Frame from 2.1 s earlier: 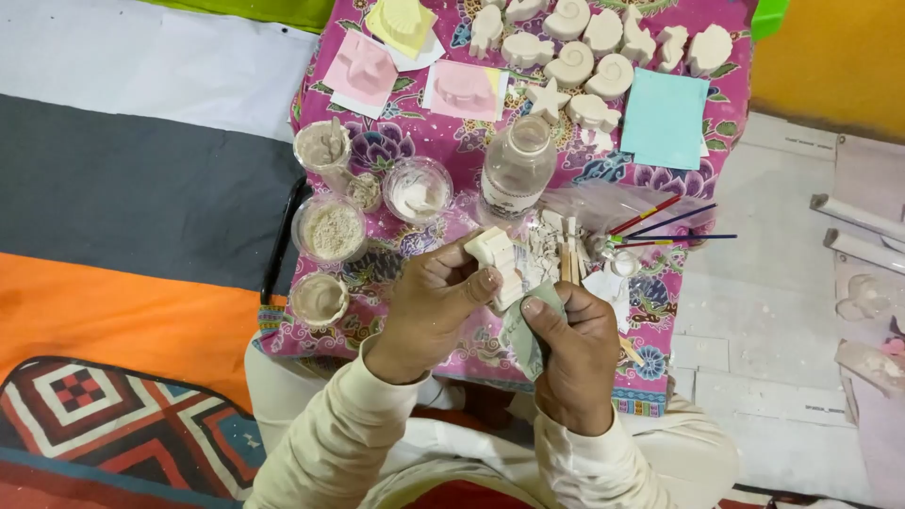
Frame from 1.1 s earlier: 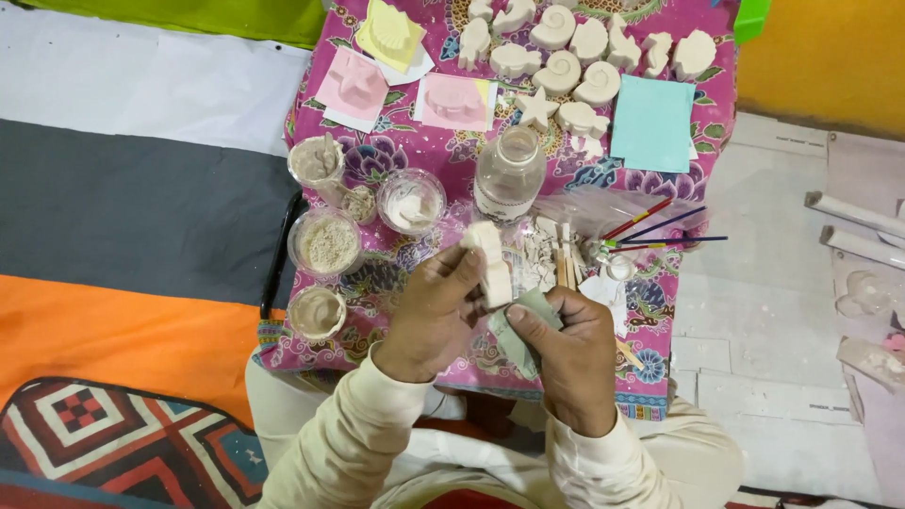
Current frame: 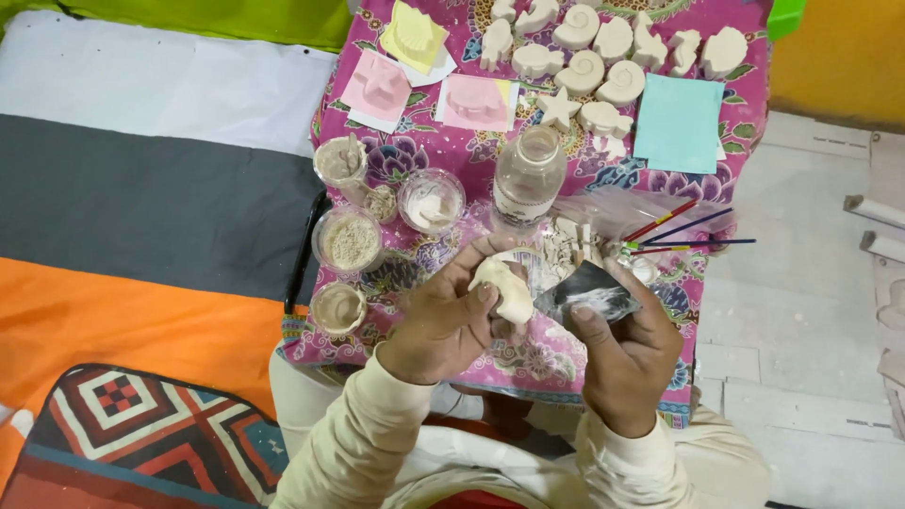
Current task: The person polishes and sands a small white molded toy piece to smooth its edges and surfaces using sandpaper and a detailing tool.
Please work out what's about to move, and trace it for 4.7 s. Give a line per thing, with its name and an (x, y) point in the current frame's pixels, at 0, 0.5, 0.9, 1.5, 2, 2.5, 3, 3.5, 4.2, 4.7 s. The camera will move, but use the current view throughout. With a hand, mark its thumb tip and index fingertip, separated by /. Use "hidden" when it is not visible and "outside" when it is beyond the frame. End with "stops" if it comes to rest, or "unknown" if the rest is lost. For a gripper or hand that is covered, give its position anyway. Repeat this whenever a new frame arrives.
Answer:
white plaster seahorse figurine: (505, 291) (494, 294) (495, 294) (497, 291) (500, 294) (503, 292) (505, 289) (494, 297) (516, 274) (536, 276)
folded gray-green sandpaper piece: (591, 297) (548, 336) (529, 325) (526, 336) (534, 325) (536, 316) (526, 342) (567, 342) (528, 345) (530, 349)
left hand: (487, 288)/(511, 240) (486, 323)/(501, 261) (489, 320)/(503, 261) (498, 319)/(506, 264) (498, 319)/(510, 265) (499, 314)/(512, 261) (500, 315)/(514, 263) (494, 349)/(493, 251) (532, 329)/(520, 218) (531, 340)/(550, 230)
right hand: (580, 312)/(604, 268) (541, 329)/(545, 308) (541, 334)/(526, 306) (535, 356)/(523, 319) (546, 343)/(532, 308) (550, 332)/(536, 299) (528, 335)/(559, 391) (560, 350)/(561, 327) (528, 340)/(524, 330) (525, 344)/(528, 327)

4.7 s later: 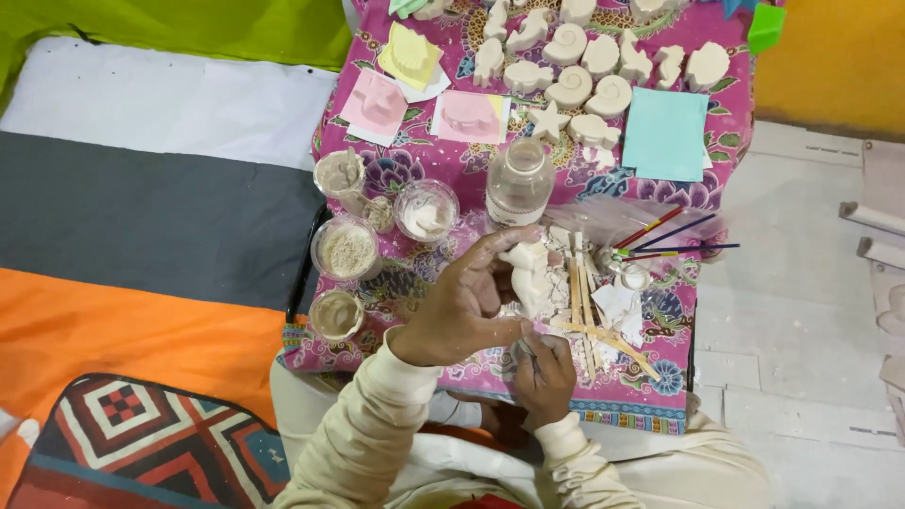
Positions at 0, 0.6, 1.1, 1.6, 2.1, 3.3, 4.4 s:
white plaster seahorse figurine: (529, 276) (530, 283) (539, 281) (537, 286) (530, 286) (530, 289) (515, 290)
left hand: (525, 337)/(541, 232) (521, 336)/(541, 233) (534, 336)/(547, 239) (536, 340)/(545, 243) (529, 337)/(536, 246) (518, 334)/(538, 262) (517, 338)/(518, 242)

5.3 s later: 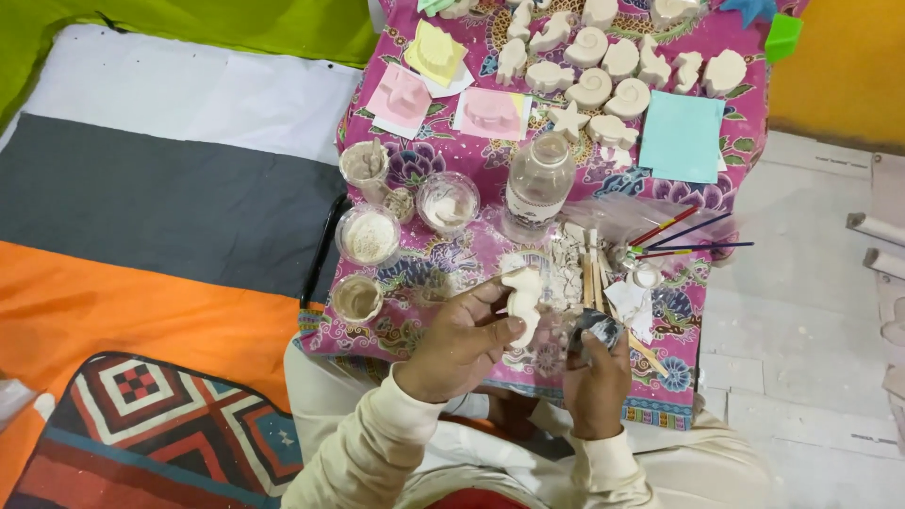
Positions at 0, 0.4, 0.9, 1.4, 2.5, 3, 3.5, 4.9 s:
white plaster seahorse figurine: (522, 304) (518, 310) (510, 300) (504, 298) (498, 314) (500, 320) (503, 316) (514, 317)
folded gray-green sandpaper piece: (594, 331) (595, 347) (591, 320) (593, 325) (546, 331) (536, 323) (533, 325) (544, 322)
left hand: (516, 330)/(532, 279) (529, 328)/(524, 275) (498, 279)/(522, 258) (460, 261)/(522, 258) (492, 311)/(508, 269) (496, 303)/(501, 278) (499, 310)/(515, 308) (508, 315)/(514, 281)
right hand: (589, 342)/(608, 311) (598, 350)/(589, 334) (587, 338)/(615, 309) (583, 326)/(586, 310) (540, 324)/(551, 326) (541, 317)/(544, 320) (542, 316)/(537, 323) (539, 315)/(551, 317)

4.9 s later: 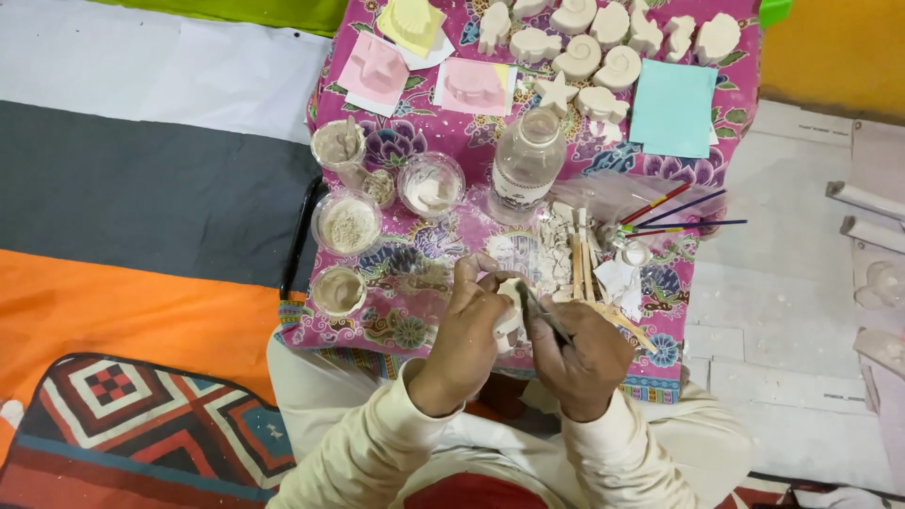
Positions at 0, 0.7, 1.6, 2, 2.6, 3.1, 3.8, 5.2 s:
white plaster seahorse figurine: (509, 308) (509, 288) (506, 277) (509, 272) (519, 285) (524, 293) (526, 289) (539, 291)
folded gray-green sandpaper piece: (540, 312) (586, 311) (584, 336) (582, 340) (570, 337) (579, 345) (587, 358) (547, 358)
left hand: (502, 306)/(508, 271) (489, 275)/(526, 246) (480, 287)/(517, 238) (496, 291)/(499, 226) (516, 319)/(506, 256) (519, 330)/(512, 271) (511, 309)/(523, 234) (522, 310)/(531, 256)
right hand: (535, 306)/(548, 307) (592, 313)/(624, 300) (583, 339)/(604, 299) (590, 338)/(611, 328) (594, 334)/(592, 321) (585, 344)/(606, 309) (578, 365)/(595, 341) (547, 339)/(565, 349)

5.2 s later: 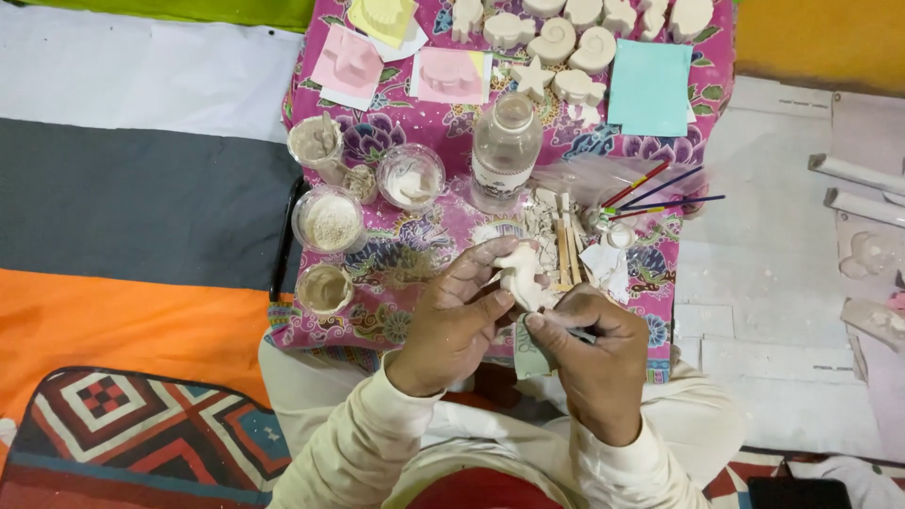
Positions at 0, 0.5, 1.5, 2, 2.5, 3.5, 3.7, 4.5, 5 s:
white plaster seahorse figurine: (523, 279) (522, 272) (514, 270) (483, 260) (492, 283) (522, 311) (528, 317) (526, 323) (522, 329)
folded gray-green sandpaper piece: (534, 345) (542, 333) (531, 341) (566, 335) (555, 349) (600, 326) (610, 321) (580, 325) (585, 338)
left hand: (506, 298)/(514, 243) (512, 299)/(516, 241) (522, 300)/(524, 256) (491, 289)/(467, 217) (498, 292)/(482, 253) (528, 343)/(520, 270) (540, 353)/(532, 274) (518, 332)/(540, 274) (546, 351)/(553, 284)
right hand: (534, 326)/(552, 335) (548, 310)/(565, 323) (536, 319)/(552, 340) (567, 331)/(571, 298) (572, 326)/(569, 318) (630, 306)/(634, 302) (605, 325)/(619, 292) (555, 321)/(571, 314) (558, 335)/(577, 325)

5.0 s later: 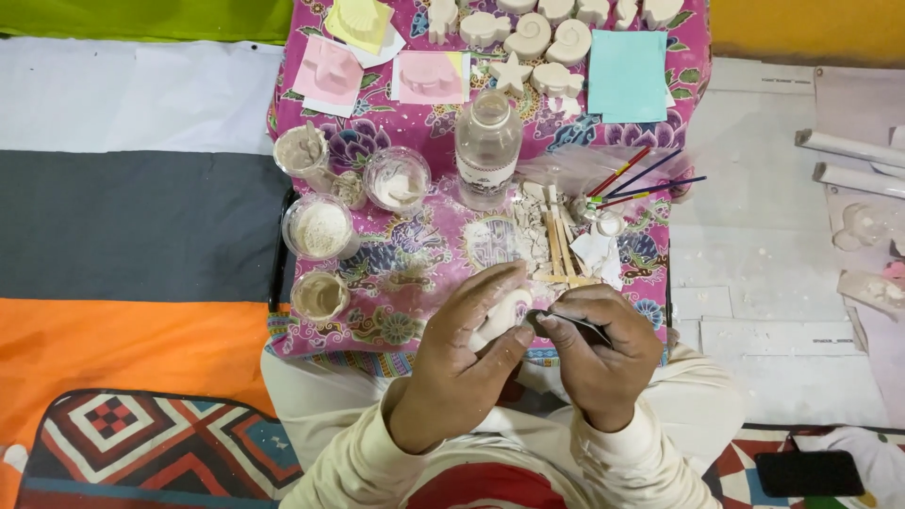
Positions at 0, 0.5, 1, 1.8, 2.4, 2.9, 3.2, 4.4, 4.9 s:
white plaster seahorse figurine: (501, 318) (520, 315) (525, 324) (500, 308) (505, 301) (508, 310) (512, 310) (521, 341) (518, 337)
folded gray-green sandpaper piece: (566, 324) (560, 328) (559, 332) (602, 306) (588, 302) (555, 336) (578, 322) (569, 324) (563, 322)
left hand: (525, 337)/(528, 273) (511, 342)/(533, 279) (510, 353)/(545, 296) (479, 313)/(519, 264) (498, 325)/(514, 253) (534, 337)/(528, 266) (527, 340)/(532, 265) (576, 412)/(547, 292) (571, 406)/(544, 289)
right hand: (540, 323)/(557, 311) (532, 324)/(550, 313) (548, 335)/(552, 310) (593, 298)/(625, 274) (591, 317)/(606, 286) (574, 372)/(553, 324) (580, 318)/(590, 296) (564, 333)/(578, 327) (557, 331)/(568, 327)

